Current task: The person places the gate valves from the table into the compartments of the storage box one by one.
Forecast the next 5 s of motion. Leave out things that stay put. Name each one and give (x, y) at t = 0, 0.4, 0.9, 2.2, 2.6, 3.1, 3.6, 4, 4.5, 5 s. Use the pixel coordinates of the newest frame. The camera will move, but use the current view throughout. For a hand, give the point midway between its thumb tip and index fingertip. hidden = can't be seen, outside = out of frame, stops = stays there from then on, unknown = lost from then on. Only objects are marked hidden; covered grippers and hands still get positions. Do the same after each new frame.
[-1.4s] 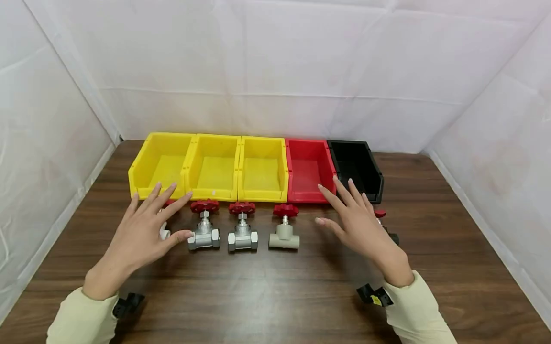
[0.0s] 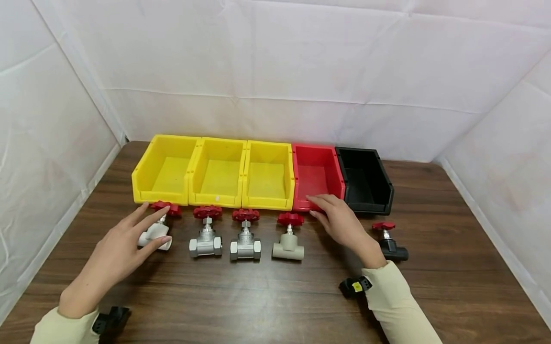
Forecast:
white plastic gate valve with red handwheel: (160, 228) (160, 228) (160, 228) (159, 227) (161, 227) (160, 227) (162, 227) (162, 227) (161, 227) (159, 213)
left hand: (174, 221) (174, 226) (176, 235) (175, 238) (178, 237) (179, 238) (179, 239) (181, 240) (176, 242) (178, 227)
right hand: (310, 205) (305, 200) (298, 187) (292, 187) stops

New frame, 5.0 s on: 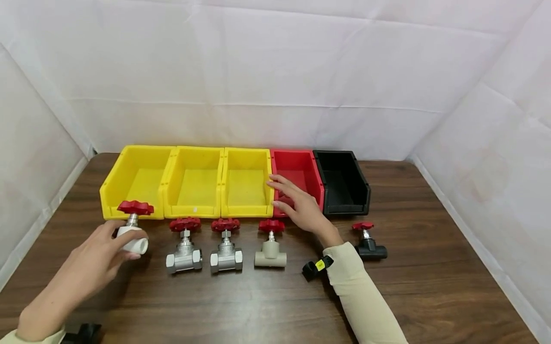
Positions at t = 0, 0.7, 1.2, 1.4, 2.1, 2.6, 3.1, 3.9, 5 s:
white plastic gate valve with red handwheel: (131, 228) (137, 190) (140, 184) (142, 184) (147, 186) stops
left hand: (153, 241) (156, 206) (158, 198) (159, 196) (158, 196) (161, 197) stops

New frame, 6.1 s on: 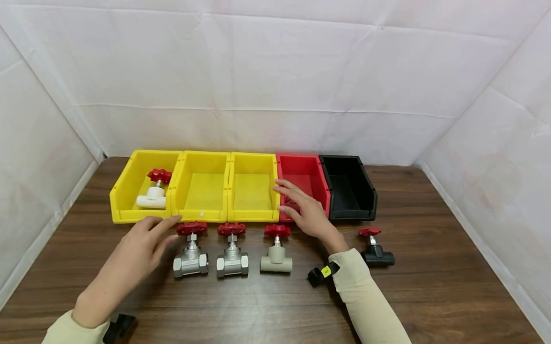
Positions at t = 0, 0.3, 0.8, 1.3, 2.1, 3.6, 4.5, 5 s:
left hand: (186, 227) (193, 236) (204, 246) (210, 256) stops

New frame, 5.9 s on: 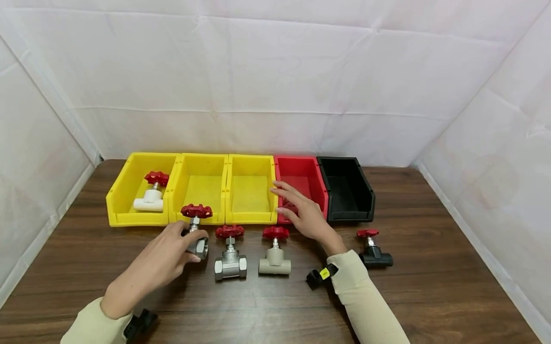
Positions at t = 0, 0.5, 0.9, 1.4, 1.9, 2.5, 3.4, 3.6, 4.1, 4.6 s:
silver metal gate valve with red handwheel: (194, 233) (194, 223) (197, 214) (200, 199) (203, 190) stops
left hand: (209, 244) (210, 234) (213, 225) (215, 210) (219, 202) (217, 197) stops

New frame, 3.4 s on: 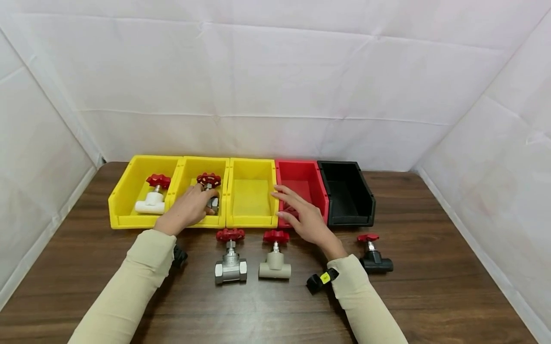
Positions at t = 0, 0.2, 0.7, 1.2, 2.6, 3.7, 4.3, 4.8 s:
left hand: (219, 200) (220, 200) (222, 200) (220, 200) (222, 236) (242, 259) (245, 266) (246, 266)

